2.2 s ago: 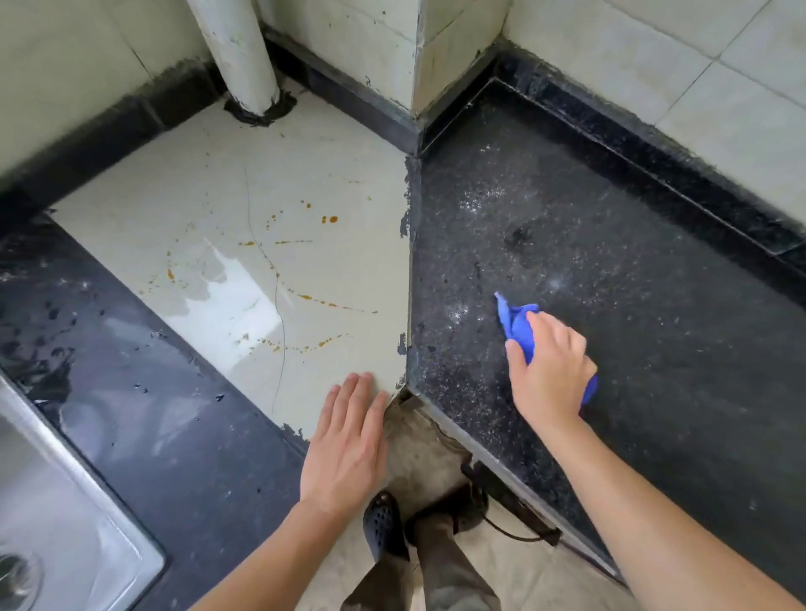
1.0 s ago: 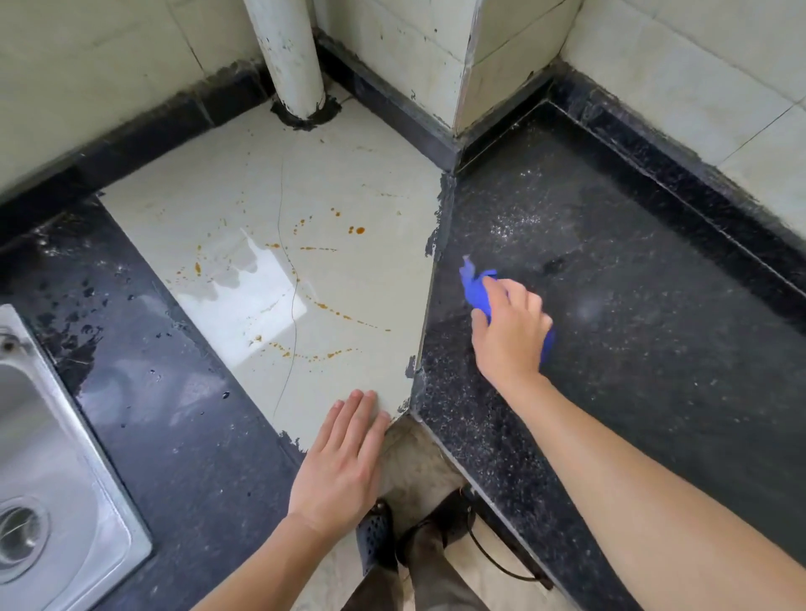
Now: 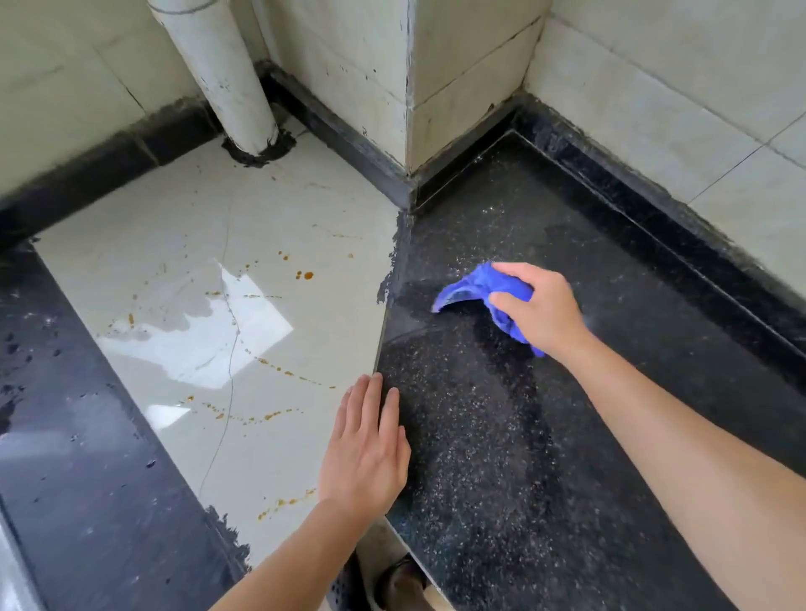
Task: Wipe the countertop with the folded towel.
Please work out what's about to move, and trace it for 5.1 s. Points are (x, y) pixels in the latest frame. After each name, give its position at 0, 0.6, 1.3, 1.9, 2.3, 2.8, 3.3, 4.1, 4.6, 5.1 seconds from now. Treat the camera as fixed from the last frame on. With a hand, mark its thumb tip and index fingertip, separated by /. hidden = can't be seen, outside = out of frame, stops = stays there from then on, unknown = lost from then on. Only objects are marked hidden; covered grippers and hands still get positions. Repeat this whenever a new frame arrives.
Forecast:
blue towel: (495, 295) (453, 272) (504, 352) (448, 227) (524, 202) (438, 213) (594, 209) (524, 167) (559, 153) (552, 155)
left hand: (397, 427)/(383, 395) (399, 427)/(386, 394) (389, 384)/(388, 367) (423, 307)/(404, 288) (424, 308)/(406, 285) (425, 307)/(406, 286) (426, 307)/(405, 285) (438, 280)/(422, 261) stops
right hand: (500, 298)/(493, 268) (465, 275)/(458, 248) (530, 353)/(499, 330) (461, 244)/(455, 215) (521, 216)/(533, 191) (445, 223)/(435, 196) (586, 232)/(604, 211) (524, 179)/(533, 155) (577, 185)/(571, 170) (576, 187)/(566, 170)

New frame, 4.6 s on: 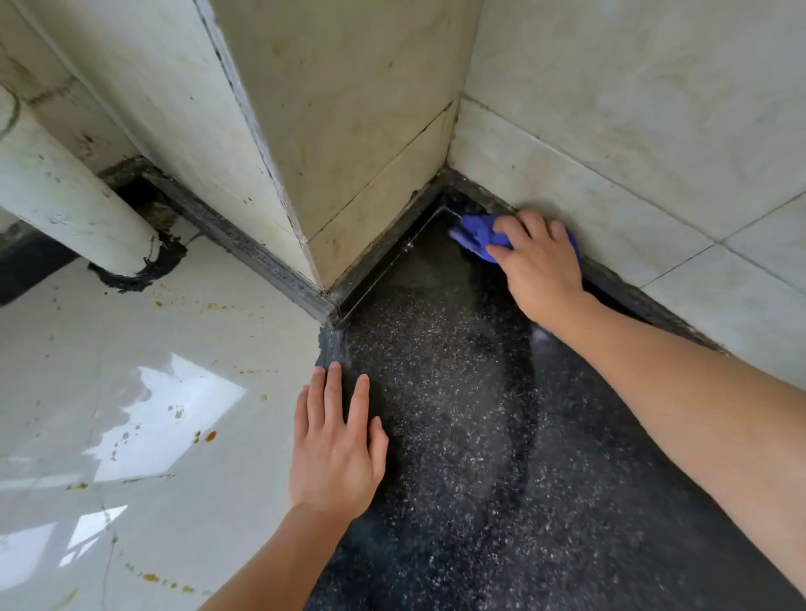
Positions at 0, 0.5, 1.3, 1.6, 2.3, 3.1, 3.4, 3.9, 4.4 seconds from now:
blue towel: (497, 237) (489, 239) (466, 231) (415, 238) (368, 322) (478, 297) (430, 419) outside outside
left hand: (374, 417)/(355, 383) (373, 417)/(355, 384) (375, 415)/(357, 384) (373, 417)/(357, 382) (372, 417)/(356, 383) (373, 416)/(357, 382) (373, 419)/(357, 383) (236, 569)/(239, 539) outside
right hand: (521, 272)/(512, 254) (521, 274)/(507, 254) (476, 245)/(476, 220) (415, 225)/(428, 223) (366, 332)/(347, 313) (503, 306)/(489, 280) (459, 441)/(443, 411) (438, 605)/(416, 548) outside

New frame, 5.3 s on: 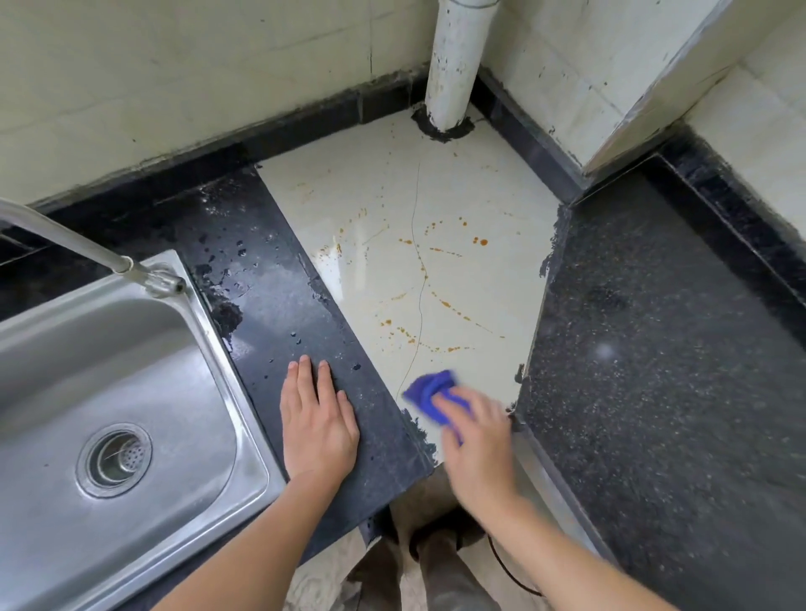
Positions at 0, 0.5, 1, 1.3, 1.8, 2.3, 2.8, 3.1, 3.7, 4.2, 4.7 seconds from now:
blue towel: (436, 397) (524, 318) (527, 300) (408, 394) (397, 350) (361, 327) (505, 303) (464, 324) (490, 265) (437, 284) (424, 251)
left hand: (337, 391)/(317, 371) (317, 348)/(299, 328) (318, 348)/(300, 329) (318, 346)/(300, 329) (318, 346)/(299, 328) (318, 349)/(302, 329) (320, 337)/(313, 328) (341, 293)/(303, 278) stops
right hand: (451, 431)/(438, 400) (530, 320)/(535, 303) (531, 306)/(539, 287) (421, 397)/(401, 373) (397, 369)/(388, 339) (369, 339)/(354, 317) (506, 312)/(510, 285) (478, 335)/(470, 313) (505, 281)/(490, 259) (460, 300)/(437, 279) (444, 271)/(425, 248)

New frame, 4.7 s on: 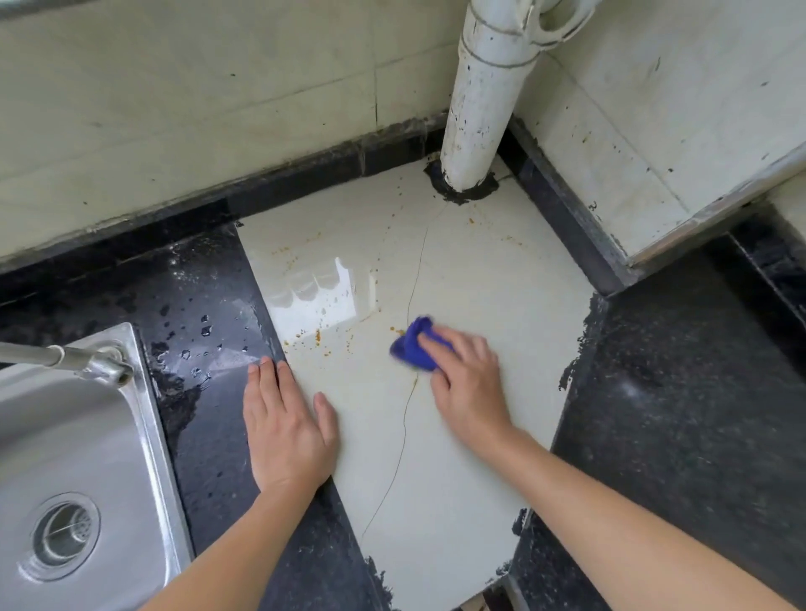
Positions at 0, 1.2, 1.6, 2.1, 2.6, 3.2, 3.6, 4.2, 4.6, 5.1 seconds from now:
blue towel: (419, 346) (449, 252) (529, 193) (543, 229) (518, 218) (414, 149) (437, 186) (405, 319) (410, 305) (427, 315)
right hand: (441, 374)/(421, 342) (461, 274)/(446, 242) (552, 220)/(540, 200) (559, 232)/(543, 213) (544, 230)/(520, 201) (438, 167)/(409, 145) (448, 211)/(433, 196) (430, 332)/(398, 318) (415, 322)/(411, 292) (408, 333)/(426, 298)

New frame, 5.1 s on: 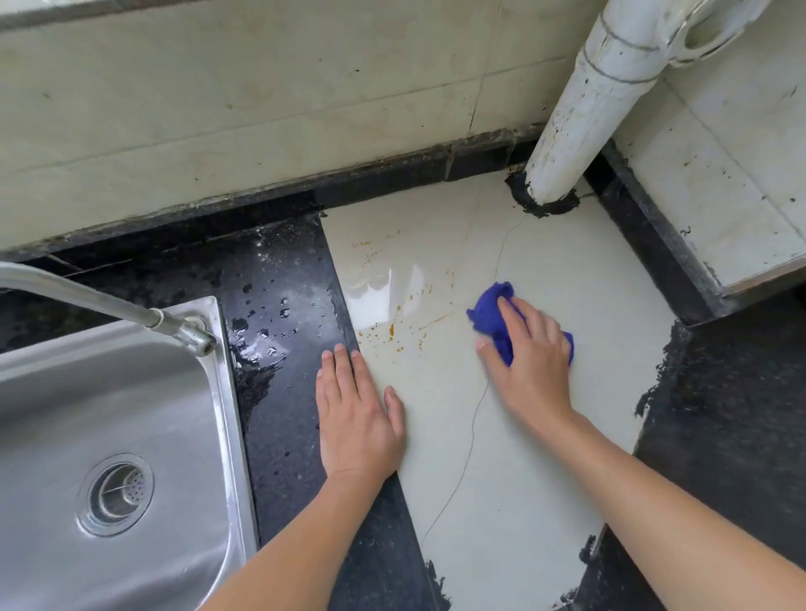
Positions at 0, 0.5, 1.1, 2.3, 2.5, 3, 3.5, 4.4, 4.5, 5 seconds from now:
blue towel: (504, 322) (522, 280) (497, 176) (445, 184) (301, 211) (372, 226) (342, 230) (448, 336) (458, 260) (412, 382)
left hand: (386, 389)/(351, 359) (331, 335)/(318, 319) (334, 331)/(312, 310) (334, 331)/(314, 310) (332, 332)/(316, 312) (334, 332)/(316, 309) (334, 332)/(315, 309) (335, 332)/(314, 310) (334, 333)/(315, 310) (321, 398)/(321, 383)
right hand: (484, 338)/(501, 306) (519, 283)/(525, 250) (493, 182)/(507, 161) (447, 176)/(459, 167) (309, 203)/(326, 190) (371, 246)/(368, 220) (362, 249)/(335, 230) (469, 334)/(439, 314) (474, 274)/(458, 239) (431, 368)/(388, 366)

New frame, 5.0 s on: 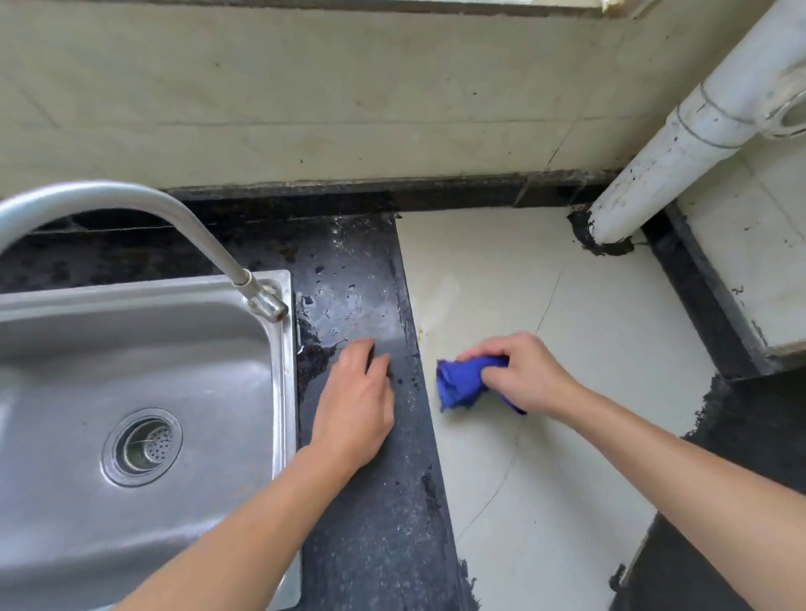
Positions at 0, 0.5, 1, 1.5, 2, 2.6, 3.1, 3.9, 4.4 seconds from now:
blue towel: (472, 382) (440, 454) (436, 447) (528, 530) (502, 546) (468, 502) (453, 456) (307, 470) (338, 374)
left hand: (379, 382)/(377, 370) (374, 448)/(369, 414) (371, 444)/(366, 413) (304, 545)/(305, 515) outside/(225, 585) outside/(222, 584) outside/(223, 585) outside/(225, 580) outside/(228, 578)
right hand: (492, 372)/(453, 362) (473, 454)/(426, 449) (461, 459)/(433, 421) (536, 541)/(569, 501) (515, 571)/(521, 524) (482, 531)/(489, 487) (469, 479)/(468, 439) (325, 498)/(319, 462) (348, 396)/(351, 365)

